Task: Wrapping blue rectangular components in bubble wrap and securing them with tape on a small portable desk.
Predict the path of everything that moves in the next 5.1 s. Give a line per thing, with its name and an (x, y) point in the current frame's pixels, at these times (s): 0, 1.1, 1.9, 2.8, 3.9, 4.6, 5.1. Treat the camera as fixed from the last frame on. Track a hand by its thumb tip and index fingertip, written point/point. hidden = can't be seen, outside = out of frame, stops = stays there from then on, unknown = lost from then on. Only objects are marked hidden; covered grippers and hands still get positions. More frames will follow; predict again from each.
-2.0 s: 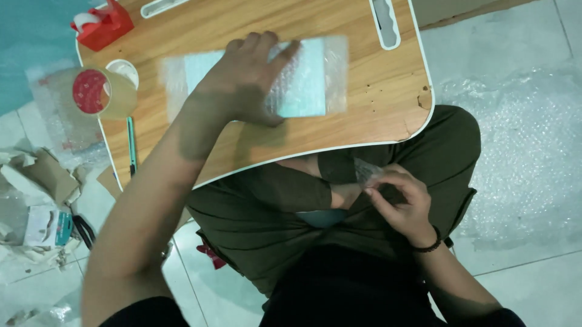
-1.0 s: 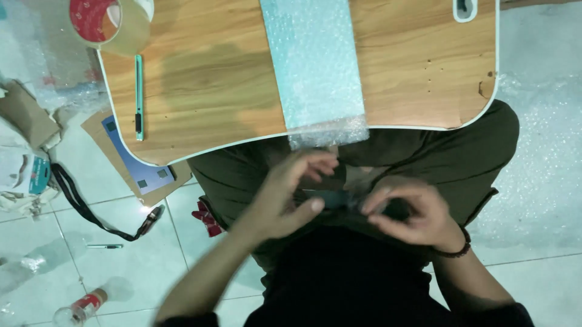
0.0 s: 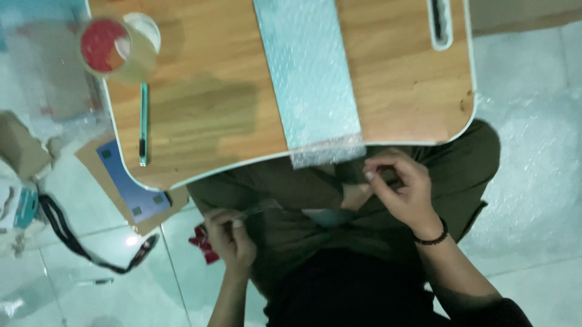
bubble-wrapped blue rectangular panel: (307, 71) (312, 90) (311, 85) stops
strip of clear tape: (259, 210) (264, 214) (321, 197) (323, 191) (322, 188) stops
left hand: (238, 222)/(238, 219) (247, 224)/(251, 219) (302, 198)/(295, 201) (292, 184)/(297, 191) (294, 180)/(295, 188) (297, 177)/(301, 182) (303, 172)/(294, 171)
right hand: (368, 174)/(368, 166) (347, 151)/(354, 118) (340, 200)/(341, 189) (347, 182)/(351, 178) (348, 178)/(356, 160) (350, 175)/(348, 176) (332, 176)/(338, 162)

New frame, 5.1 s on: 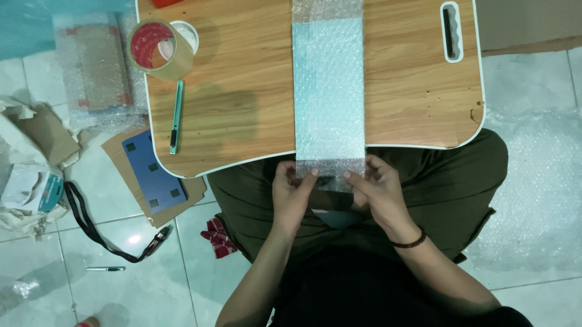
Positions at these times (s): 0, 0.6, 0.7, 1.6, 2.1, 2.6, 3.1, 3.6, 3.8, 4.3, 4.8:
bubble-wrapped blue rectangular panel: (328, 88) (330, 87) (331, 87) (331, 92) (328, 99) (329, 98) (324, 89) (286, 86) (277, 97) (319, 96) (324, 102)
strip of clear tape: (332, 183) (333, 178) (333, 180) (336, 185) (328, 191) (328, 189) (317, 197) (303, 207) (296, 211) (339, 196) (340, 195)
left hand: (316, 170)/(307, 170) (315, 165)/(314, 160) (312, 160)/(316, 160) (318, 167)/(323, 162) (294, 157)/(314, 154) (313, 158)/(313, 167) (306, 147)/(291, 127) (302, 152)/(275, 120) (278, 144)/(276, 129) (305, 139)/(308, 119) (293, 159)/(286, 124)
right hand: (343, 175)/(349, 163) (349, 166)/(350, 164) (349, 161)/(349, 159) (359, 148)/(353, 156) (356, 158)/(350, 163) (343, 164)/(343, 162) (340, 174)/(354, 178) (277, 190)/(295, 175) (301, 197)/(302, 172) (357, 158)/(352, 148) (358, 159)/(355, 150)

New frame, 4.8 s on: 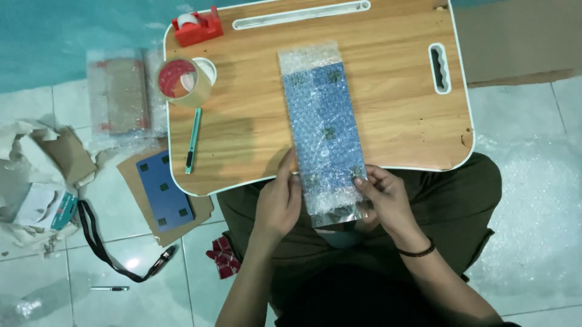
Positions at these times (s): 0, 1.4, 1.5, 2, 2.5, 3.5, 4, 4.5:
bubble-wrapped blue rectangular panel: (323, 129) (316, 116) (315, 115) (314, 112) (316, 111) (314, 108) (318, 111) (322, 113)
strip of clear tape: (339, 215) (330, 173) (329, 170) (327, 162) (327, 158) (325, 154) (327, 153) hidden
left hand: (294, 181)/(289, 148) (309, 180)/(309, 175) (309, 178)/(308, 177) (307, 164)/(304, 164) (306, 162)/(304, 165) (305, 162)/(302, 166) (301, 163)/(291, 157) (329, 185)/(328, 168)
right hand: (356, 181)/(352, 173) (354, 174)/(355, 172) (357, 171)/(353, 169) (352, 161)/(351, 159) (352, 153)/(352, 154) (350, 151)/(352, 151) (355, 143)/(358, 138) (345, 187)/(340, 163)

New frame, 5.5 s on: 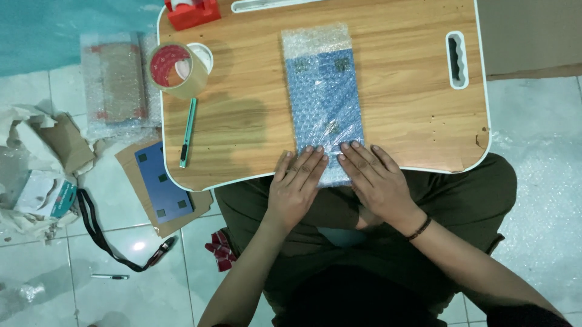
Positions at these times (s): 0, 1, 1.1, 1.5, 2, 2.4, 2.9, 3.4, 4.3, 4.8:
bubble-wrapped blue rectangular panel: (324, 107) (325, 112) (325, 112) (331, 113) (341, 108) (440, 139) (373, 182) (335, 92) (329, 95) (329, 96)
left hand: (321, 175)/(329, 155) (331, 185)/(335, 162) (332, 187)/(328, 159) (303, 231)/(297, 213) (311, 223)/(312, 214) (265, 229)/(269, 214) (352, 185)/(354, 169) (322, 86)/(297, 59) (358, 176)/(361, 138) (354, 212)/(367, 184)
right hand: (347, 176)/(336, 153) (344, 177)/(337, 155) (340, 182)/(337, 157) (329, 191)/(319, 162) (368, 176)/(352, 160) (557, 130)/outside (414, 83)/(403, 65) (371, 124)/(368, 88) (355, 134)/(361, 98) (356, 138)/(357, 108)

